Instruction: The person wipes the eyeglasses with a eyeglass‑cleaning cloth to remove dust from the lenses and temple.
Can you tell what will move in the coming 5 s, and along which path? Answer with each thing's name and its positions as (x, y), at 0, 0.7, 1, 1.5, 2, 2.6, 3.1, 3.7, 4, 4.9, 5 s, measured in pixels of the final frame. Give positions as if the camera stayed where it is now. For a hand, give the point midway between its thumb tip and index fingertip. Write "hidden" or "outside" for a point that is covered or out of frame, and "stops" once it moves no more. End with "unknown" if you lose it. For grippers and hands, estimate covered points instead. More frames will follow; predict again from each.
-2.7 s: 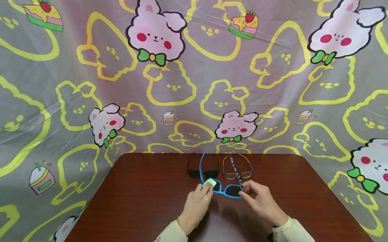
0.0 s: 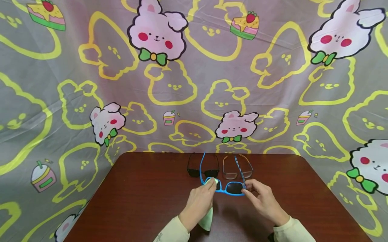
blue-framed sunglasses: (223, 190) (225, 191) (225, 190) (224, 190) (225, 190) (220, 185) (220, 183) (219, 183) (217, 184) stops
light green cleaning cloth: (207, 218) (206, 219) (206, 220) (207, 218) (208, 219) (214, 216) (213, 216) (214, 217) (215, 220) stops
left hand: (213, 189) (217, 193) (217, 194) (216, 192) (219, 194) (222, 192) (221, 195) (223, 195) (224, 197) stops

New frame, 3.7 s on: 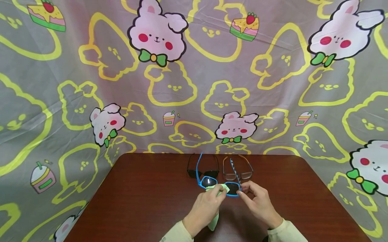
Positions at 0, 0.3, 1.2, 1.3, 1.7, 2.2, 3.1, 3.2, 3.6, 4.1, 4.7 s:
blue-framed sunglasses: (219, 184) (217, 184) (215, 184) (215, 184) (214, 185) (213, 184) (213, 183) (212, 184) (212, 185) (208, 186) (207, 187)
light green cleaning cloth: (214, 218) (215, 221) (215, 222) (215, 222) (220, 189) (221, 188) (226, 189) (228, 190) (229, 192) (230, 190) (232, 190)

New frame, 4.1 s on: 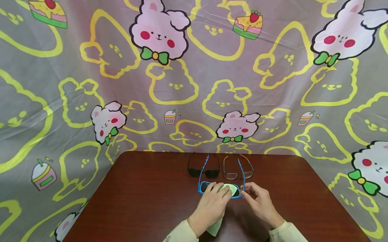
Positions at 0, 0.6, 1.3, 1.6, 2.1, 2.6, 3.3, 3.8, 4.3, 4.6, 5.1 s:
blue-framed sunglasses: (209, 186) (208, 186) (208, 187) (207, 187) (208, 188) (208, 189) (209, 191) (229, 187) (231, 196) (233, 198) (235, 201)
light green cleaning cloth: (231, 190) (233, 189) (235, 190) (235, 191) (214, 227) (214, 229) (217, 228) (210, 222) (203, 213) (200, 208) (205, 207)
left hand: (227, 197) (231, 198) (232, 198) (233, 200) (233, 200) (233, 202) (231, 203) (223, 194) (207, 178) (202, 171) (209, 171)
right hand: (241, 191) (242, 191) (242, 191) (242, 191) (242, 191) (242, 191) (242, 190) (245, 185) (243, 184) (241, 186) (236, 188)

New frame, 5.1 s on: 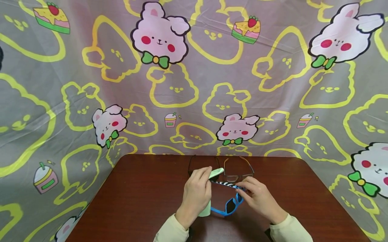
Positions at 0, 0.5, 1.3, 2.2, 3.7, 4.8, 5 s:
blue-framed sunglasses: (235, 203) (235, 204) (235, 206) (234, 208) (235, 213) (238, 216) (238, 216)
light green cleaning cloth: (206, 208) (217, 214) (220, 216) (216, 215) (213, 211) (210, 207) (210, 207)
left hand: (210, 173) (224, 188) (228, 191) (229, 192) (222, 189) (215, 185) (215, 185)

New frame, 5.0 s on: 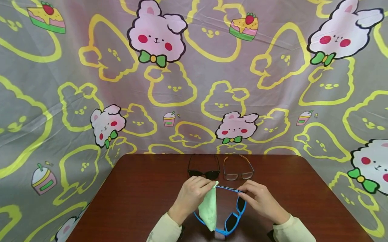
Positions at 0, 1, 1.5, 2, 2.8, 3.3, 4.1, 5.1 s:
blue-framed sunglasses: (237, 214) (239, 216) (241, 217) (244, 218) (264, 200) (277, 187) (287, 185) (287, 181)
light green cleaning cloth: (209, 206) (206, 198) (206, 198) (206, 198) (194, 196) (189, 196) (194, 198) (185, 194)
left hand: (214, 184) (210, 182) (210, 183) (209, 183) (191, 180) (186, 180) (188, 180) (183, 178)
right hand: (238, 195) (240, 194) (242, 196) (244, 196) (272, 180) (294, 175) (306, 179) (306, 178)

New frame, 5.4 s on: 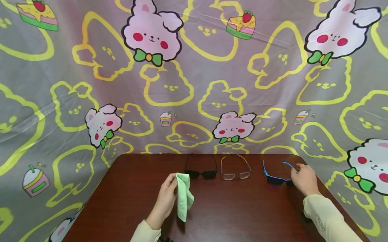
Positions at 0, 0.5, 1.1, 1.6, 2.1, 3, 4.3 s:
clear eyeglasses with orange temples: (236, 175) (236, 175) (236, 175) (236, 175) (235, 175) (236, 181) (234, 187)
left hand: (181, 178) (182, 178) (186, 182) (187, 183) stops
right hand: (296, 168) (258, 174) (252, 172) (250, 172) (249, 173) (251, 179) (248, 183)

